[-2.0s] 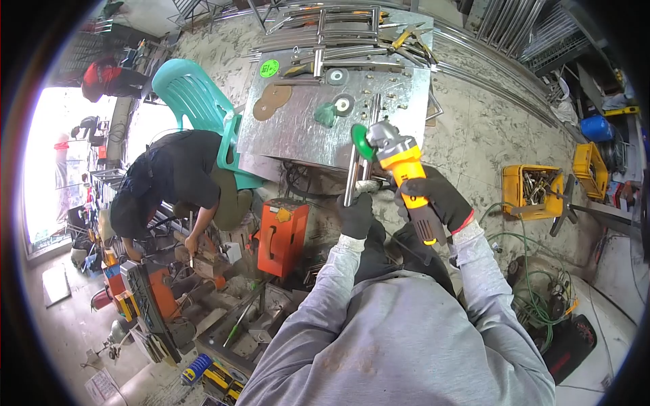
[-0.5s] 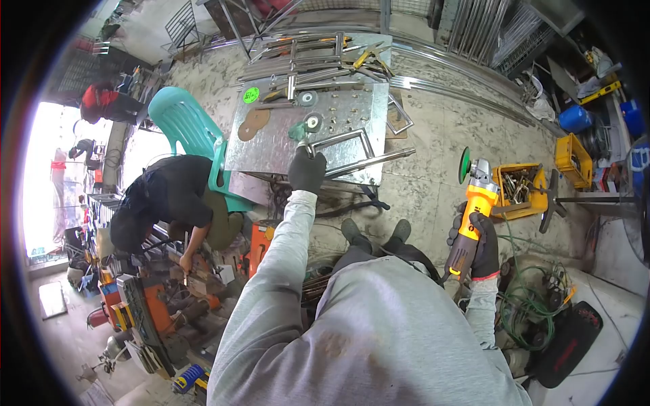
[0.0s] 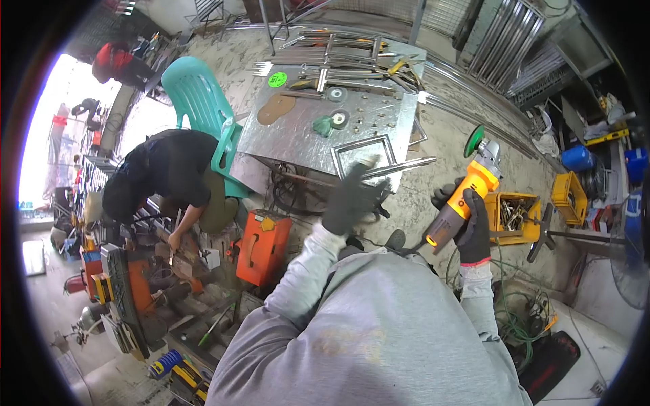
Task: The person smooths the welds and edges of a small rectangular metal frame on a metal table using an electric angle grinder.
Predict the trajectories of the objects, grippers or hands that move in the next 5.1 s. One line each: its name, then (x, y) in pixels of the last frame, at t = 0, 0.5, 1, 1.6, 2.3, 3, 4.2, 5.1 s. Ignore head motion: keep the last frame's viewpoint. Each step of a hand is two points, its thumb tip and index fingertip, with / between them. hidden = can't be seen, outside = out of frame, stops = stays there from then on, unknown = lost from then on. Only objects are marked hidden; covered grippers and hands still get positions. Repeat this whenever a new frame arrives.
yellow angle grinder with green disc: (473, 188) (370, 181) (332, 201) (333, 232) (345, 212) (365, 205) (379, 195) (365, 199)
small rectangular steel tube frame: (364, 159) (364, 159) (360, 162) (368, 159) (370, 186) (380, 189) stops
left hand: (386, 182)/(372, 156) (377, 209)/(363, 178) (353, 214)/(343, 206) (358, 242)/(352, 237) (361, 221)/(351, 216) (381, 209)/(369, 210) (388, 206)/(375, 202) (381, 209)/(362, 205)
right hand: (466, 191)/(455, 182) (379, 190)/(377, 182) (410, 168)/(413, 172) (422, 178)/(416, 167) (418, 188)/(413, 183) (425, 188)/(420, 182) (417, 195)/(416, 192) (417, 195)/(420, 196)

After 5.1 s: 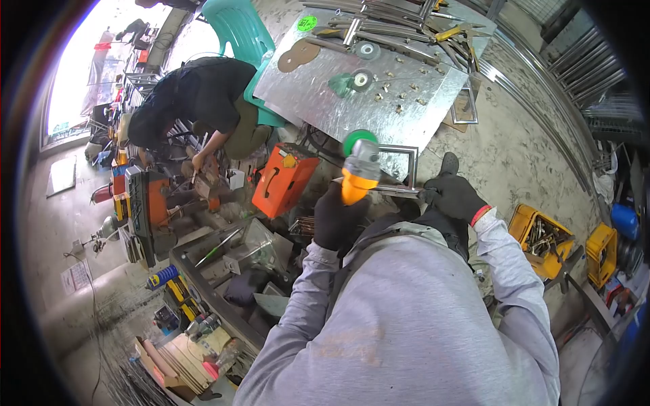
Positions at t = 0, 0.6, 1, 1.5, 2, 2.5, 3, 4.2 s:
yellow angle grinder with green disc: (357, 183) (384, 186) (352, 185) (343, 189) (367, 196) (334, 194) (331, 203) (350, 204)
small rectangular steel tube frame: (386, 168) (380, 169) (389, 172) (390, 175) (390, 189) (397, 179) (391, 183) (396, 180)
left hand: (370, 200)/(355, 187) (391, 204)/(374, 189) (362, 199)/(349, 190) (356, 205)/(347, 196) (371, 213)/(364, 201) (345, 208)/(341, 197) (342, 217)/(339, 204) (356, 221)/(352, 214)
right hand: (423, 195)/(429, 195) (424, 193)/(429, 196) (425, 196)/(434, 200) (427, 199)/(433, 197) (427, 206)/(432, 200) (430, 202)/(432, 201) (424, 207)/(429, 209) (414, 194)/(423, 194)

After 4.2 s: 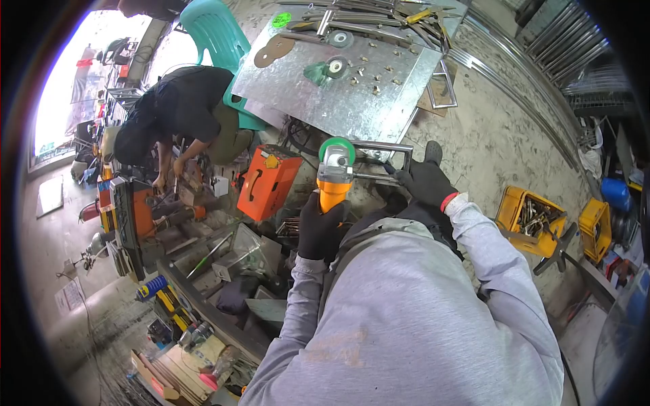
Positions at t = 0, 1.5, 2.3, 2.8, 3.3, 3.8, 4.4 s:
yellow angle grinder with green disc: (333, 188) (324, 176) (315, 186) (376, 180) (321, 176) (370, 175) (316, 177)
small rectangular steel tube frame: (379, 162) (378, 159) (377, 157) (366, 153) (376, 154) (370, 152) (376, 156)
left hand: (341, 204)/(336, 198) (339, 189)/(329, 187) (328, 199)/(321, 196) (386, 196)/(371, 189) (336, 191)/(327, 190) (378, 193)/(368, 188) (330, 193)/(322, 190)
right hand: (399, 174)/(408, 175) (397, 171)/(412, 177) (398, 171)/(409, 168) (398, 169)/(406, 163) (397, 165)/(406, 158) stops

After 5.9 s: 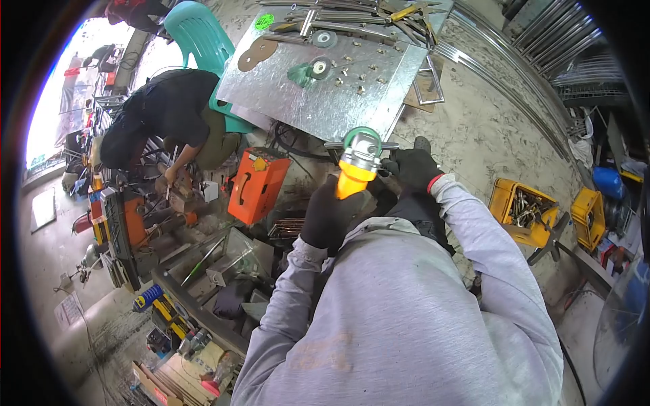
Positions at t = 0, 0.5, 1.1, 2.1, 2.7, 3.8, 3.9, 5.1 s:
yellow angle grinder with green disc: (354, 177) (335, 180) (353, 178) (325, 179) (329, 178) (337, 179) (324, 179) (301, 185)
left hand: (364, 198)/(356, 188) (347, 196)/(338, 189) (364, 195)/(352, 185) (335, 195)/(330, 188) (339, 195)/(332, 184) (347, 193)/(335, 181) (336, 193)/(325, 185) (317, 199)/(309, 192)
right hand: (384, 165)/(395, 159) (384, 165)/(396, 162) (386, 166)/(396, 164) (387, 165)/(395, 165) (386, 164)/(396, 166) (388, 162)/(405, 172) (388, 162)/(407, 172) (387, 163)/(410, 174)

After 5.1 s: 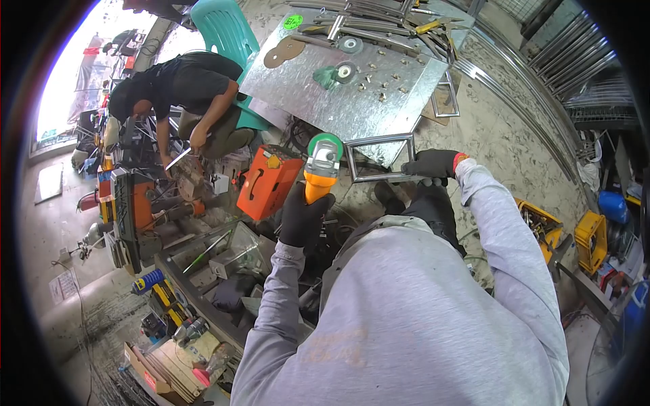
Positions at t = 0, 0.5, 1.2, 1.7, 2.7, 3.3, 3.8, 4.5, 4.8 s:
yellow angle grinder with green disc: (319, 183) (350, 179) (289, 206) (296, 200) (331, 188) (329, 176) (375, 173) (336, 175) (377, 184)
small rectangular steel tube frame: (381, 158) (384, 160) (393, 167) (378, 127) (375, 124) stops
left hand: (333, 197)/(325, 190) (357, 196)/(353, 190) (305, 219)/(306, 207) (311, 213)/(308, 201) (338, 201)/(334, 193) (337, 188)/(329, 185) (376, 192)/(366, 182) (348, 187)/(337, 182) (382, 199)/(365, 186)
right hand: (402, 169)/(423, 183) (402, 169)/(411, 171) (418, 177)/(426, 176) (416, 127)/(405, 113) (411, 119)/(415, 92) stops

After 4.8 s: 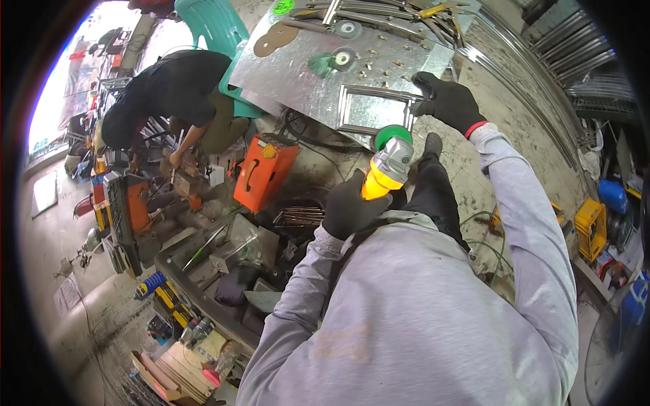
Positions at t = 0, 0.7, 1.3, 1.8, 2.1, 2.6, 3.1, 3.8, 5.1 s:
yellow angle grinder with green disc: (382, 180) (328, 196) (382, 184) (304, 201) (306, 208) (363, 188) (351, 174) (370, 166) (369, 156)
small rectangular steel tube frame: (377, 112) (377, 123) (378, 122) (378, 139) (381, 109) (386, 117) (386, 118) (384, 117) (383, 125)
left hand: (387, 196)/(369, 182) (337, 204)/(323, 188) (390, 202)/(371, 171) (317, 213)/(311, 201) (317, 225)/(316, 210) (366, 207)/(365, 189) (359, 188)/(359, 177) (379, 188)/(375, 179) (378, 172)/(370, 174)
right hand: (412, 112)/(418, 77) (416, 115)/(422, 96) (413, 114)/(423, 93) (415, 128)/(422, 103) (428, 110)/(431, 83) (433, 133)/(437, 109) (429, 133)/(431, 108) (431, 131)/(432, 113) (431, 139)/(431, 123)

